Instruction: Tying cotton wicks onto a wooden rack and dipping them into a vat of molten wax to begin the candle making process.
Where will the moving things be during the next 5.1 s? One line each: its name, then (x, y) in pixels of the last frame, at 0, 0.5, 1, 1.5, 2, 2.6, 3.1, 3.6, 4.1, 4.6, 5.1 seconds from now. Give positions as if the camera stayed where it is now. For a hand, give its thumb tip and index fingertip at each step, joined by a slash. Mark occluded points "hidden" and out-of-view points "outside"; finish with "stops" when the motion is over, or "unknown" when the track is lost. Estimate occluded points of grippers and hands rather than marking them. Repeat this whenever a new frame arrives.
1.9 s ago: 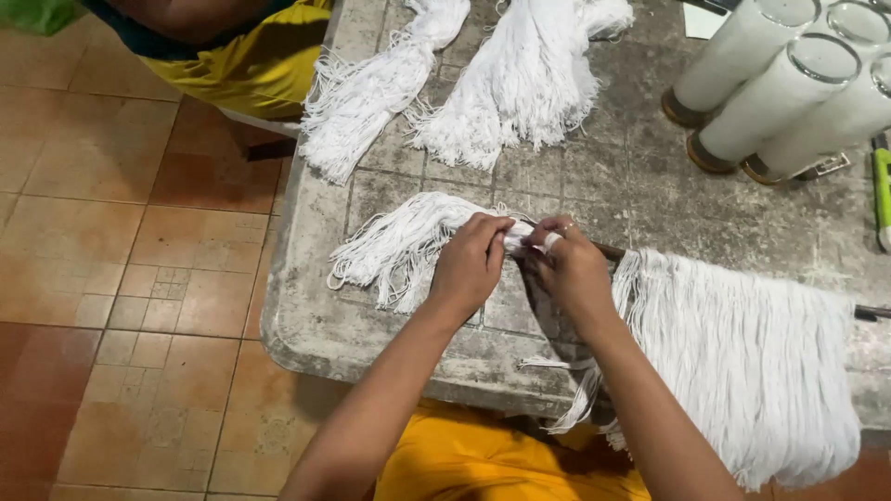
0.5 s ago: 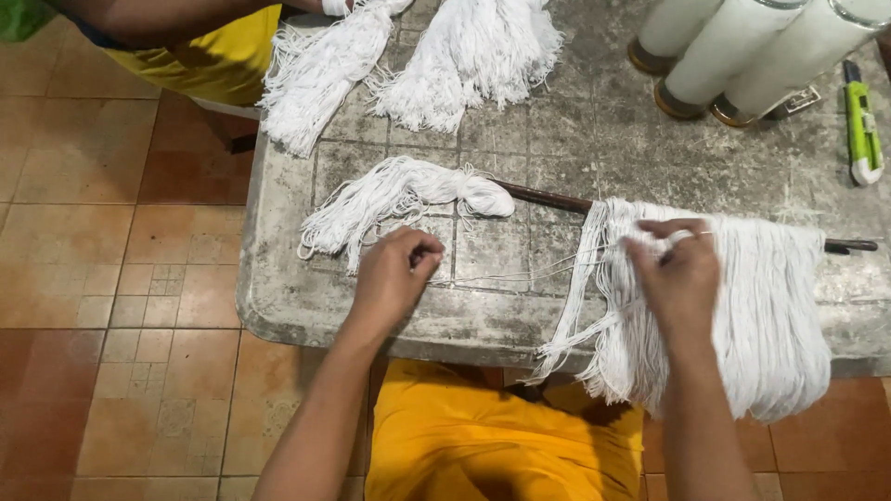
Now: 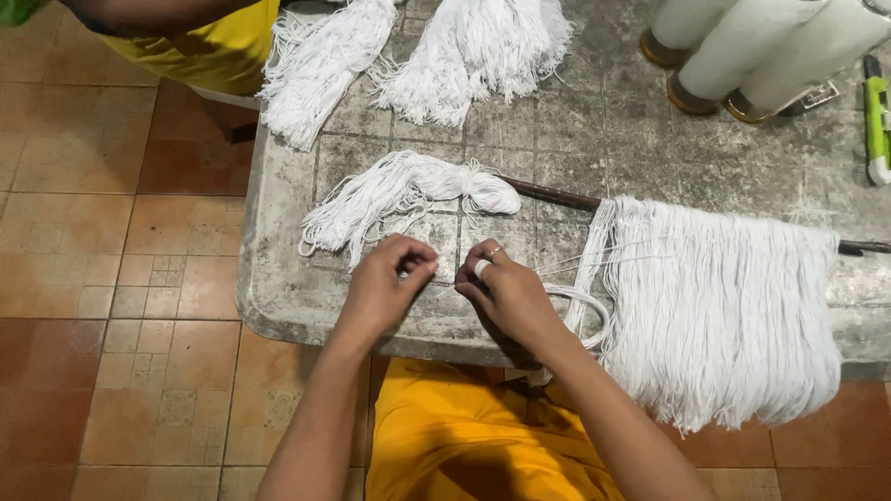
small bunch of white cotton wicks: (574, 296) (569, 264) (562, 302) (567, 315) (569, 322) (563, 318) (565, 318) (649, 290) (641, 296) (575, 316) (563, 338)
left hand: (436, 274)/(433, 265) (476, 254)/(488, 239) (535, 268)/(535, 257) (559, 286)/(553, 281) (564, 292)/(554, 288) (559, 288)/(546, 286) (558, 298)/(546, 296) (401, 225)/(410, 235) (448, 259)/(453, 241) (505, 263)/(510, 263) (544, 290)/(549, 302)
right hand: (459, 289)/(465, 284) (536, 245)/(545, 236) (564, 266)/(565, 263) (569, 283)/(564, 270) (569, 272)/(563, 273) (551, 275)/(548, 267) (568, 266)/(555, 263) (745, 225)/(739, 231) (725, 234)/(731, 237) (521, 290)/(537, 251) (544, 324)/(542, 309)

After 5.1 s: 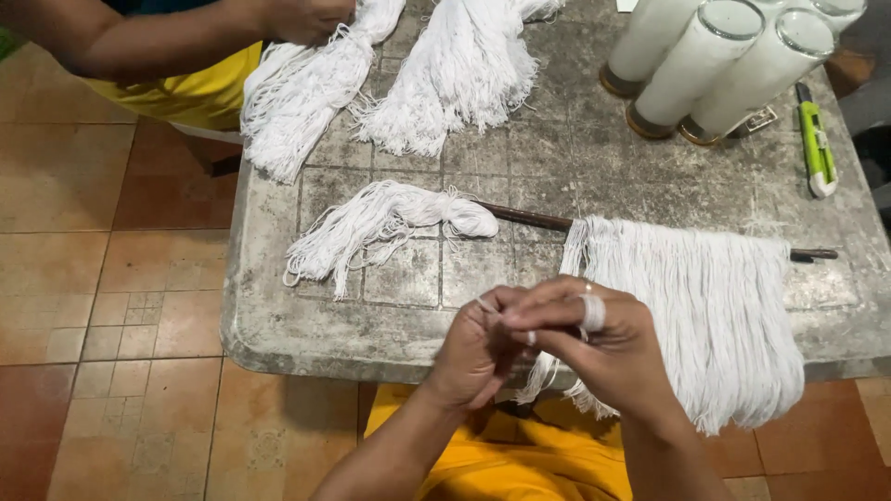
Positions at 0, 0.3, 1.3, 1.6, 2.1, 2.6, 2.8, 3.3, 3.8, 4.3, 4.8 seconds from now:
small bunch of white cotton wicks: (540, 348) (547, 335) (552, 339) (547, 340) (538, 329) (554, 339) (552, 335) (553, 340) (553, 337) (624, 273) (577, 278)
left hand: (521, 304)/(526, 315) (539, 317)/(546, 293) (561, 307)/(557, 297) (549, 298)/(545, 299) (520, 281)/(520, 282) (538, 295)/(535, 296) (532, 306)/(526, 304) (556, 307)/(563, 293) (586, 315)/(536, 271) (452, 223)/(451, 225) (449, 224)/(445, 226)
right hand: (521, 335)/(518, 320) (569, 324)/(570, 306) (557, 307)/(560, 303) (565, 296)/(557, 301) (559, 307)/(554, 311) (542, 308)/(538, 301) (554, 300)/(545, 305) (612, 283)/(578, 298) (619, 277)/(564, 253) (824, 273)/(807, 289) (464, 227)/(461, 244)

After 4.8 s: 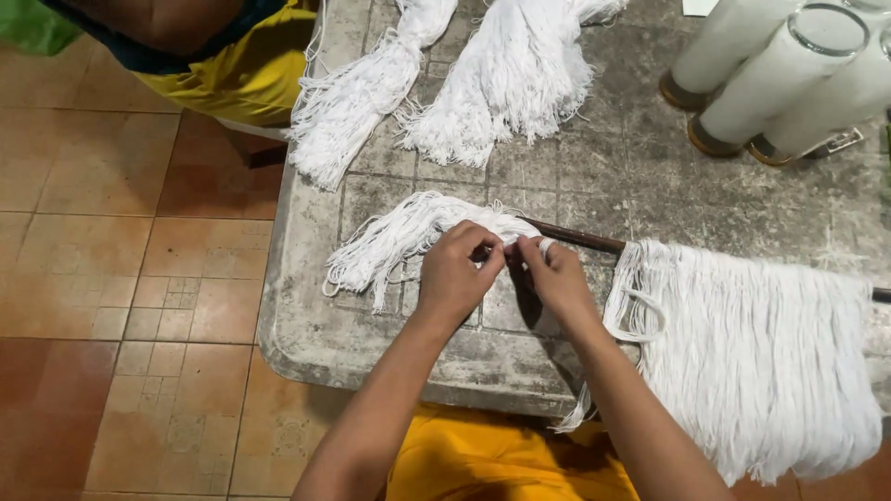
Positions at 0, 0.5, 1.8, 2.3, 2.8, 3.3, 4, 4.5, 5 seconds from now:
small bunch of white cotton wicks: (638, 315) (639, 306) (672, 394) (617, 351) (618, 354) (624, 360) (688, 384) (626, 384) (615, 377)
left hand: (501, 248)/(497, 250) (498, 232)/(496, 237) (465, 296)/(472, 284) (498, 311)/(490, 306) (485, 309)/(479, 307) (501, 327)/(493, 325) (498, 302)/(504, 304) (542, 319)/(548, 322) (554, 332)/(563, 338)
right hand: (516, 251)/(510, 268) (542, 240)/(539, 252) (688, 316)/(700, 307) (508, 320)/(510, 298) (508, 322)/(511, 300) (506, 331)/(509, 320) (679, 298)/(696, 298) (583, 322)/(589, 316) (579, 312)/(589, 315)

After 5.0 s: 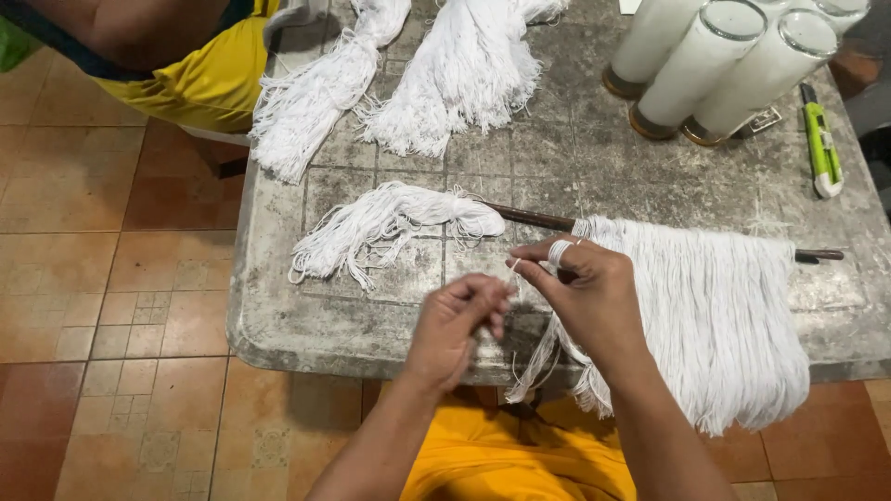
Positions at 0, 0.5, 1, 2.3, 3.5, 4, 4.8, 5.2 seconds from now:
small bunch of white cotton wicks: (548, 323) (554, 329) (572, 340) (558, 332) (568, 330) (561, 314) (583, 282) (560, 421)
left hand: (495, 289)/(503, 293) (549, 291)/(541, 282) (581, 315)/(563, 297) (532, 275)/(536, 282) (547, 268)/(558, 263) (577, 307)/(544, 291) (439, 213)/(459, 202) (433, 219)/(456, 201)
right hand: (512, 264)/(521, 266) (557, 303)/(556, 290) (566, 282)/(569, 273) (574, 293)/(557, 298) (573, 279)/(546, 294) (610, 250)/(566, 231) (482, 253)/(480, 238) (506, 350)/(500, 349)

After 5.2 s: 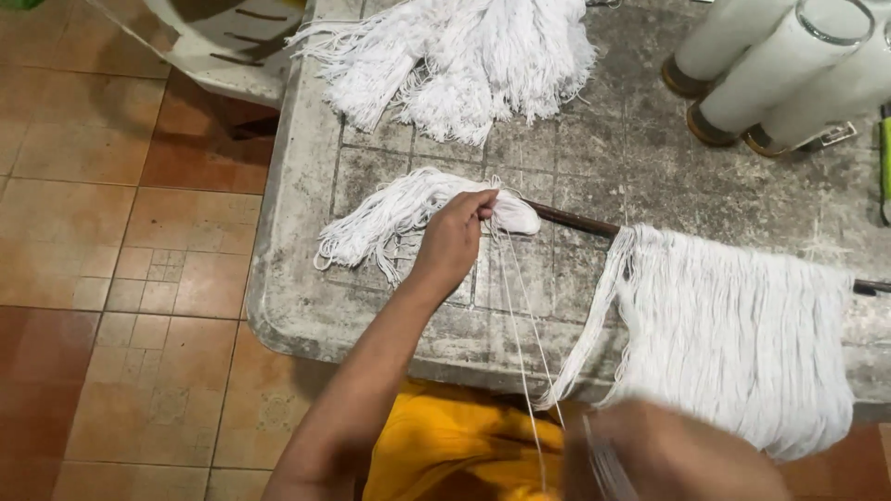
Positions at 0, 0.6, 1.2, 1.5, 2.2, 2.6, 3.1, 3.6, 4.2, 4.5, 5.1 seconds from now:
small bunch of white cotton wicks: (599, 452) (634, 349) (595, 316) (584, 317) (577, 346) (586, 350) (581, 353) (583, 355) (579, 355) (635, 307) (678, 312)
left hand: (471, 215)/(498, 199) (508, 276)/(531, 256) (445, 276)/(441, 268) (468, 288)/(461, 286) (528, 298)/(525, 298) (533, 298)/(536, 296) (546, 306)/(555, 303) (551, 314)/(540, 271) (549, 306)/(537, 268) (496, 285)/(502, 263) (459, 274)/(463, 272)
right hand: (545, 369)/(537, 366) (650, 273)/(654, 257) (569, 295)/(575, 275) (477, 299)/(480, 281) (541, 301)/(537, 285) (562, 289)/(556, 286) (557, 296)/(548, 289) (551, 299)/(538, 289) (544, 303)/(538, 293) (692, 253)/(688, 257) (747, 270)/(760, 274)

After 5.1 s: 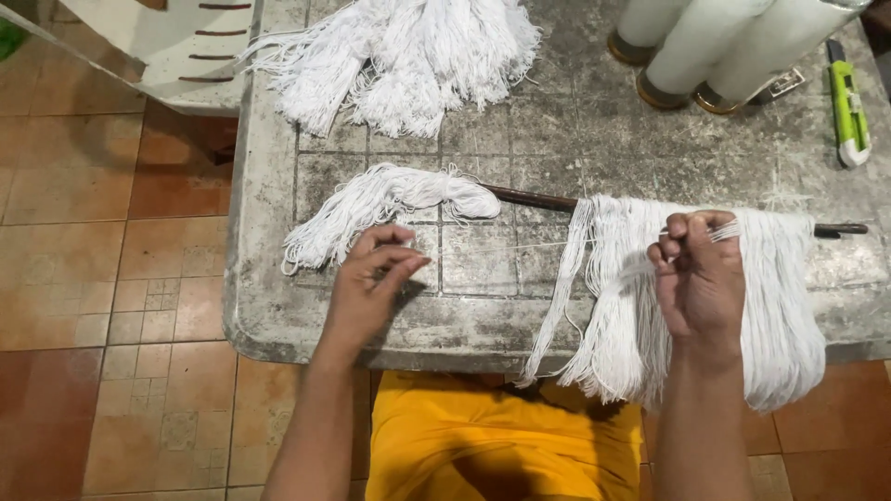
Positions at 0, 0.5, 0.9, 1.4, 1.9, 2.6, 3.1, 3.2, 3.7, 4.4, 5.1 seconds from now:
small bunch of white cotton wicks: (633, 271) (545, 319) (542, 327) (548, 318) (556, 320) (547, 320) (551, 319) (552, 318) (552, 326) (562, 325) (552, 326)
left hand: (415, 260)/(420, 258) (495, 274)/(495, 270) (524, 305)/(525, 308) (538, 284)/(545, 269) (553, 280)/(547, 283) (540, 277)/(537, 278) (511, 263)/(514, 270) (520, 269)/(522, 275) (535, 271)/(530, 277) (540, 295)/(530, 299) (545, 302)/(533, 300)
right hand: (692, 221)/(704, 223) (503, 286)/(513, 263) (515, 304)/(506, 291) (547, 289)/(552, 275) (557, 286)/(563, 279) (568, 269)/(558, 279) (561, 279)/(554, 289) (566, 270)/(549, 271) (535, 288)/(537, 281) (551, 279)/(562, 277) (555, 273)/(566, 273)

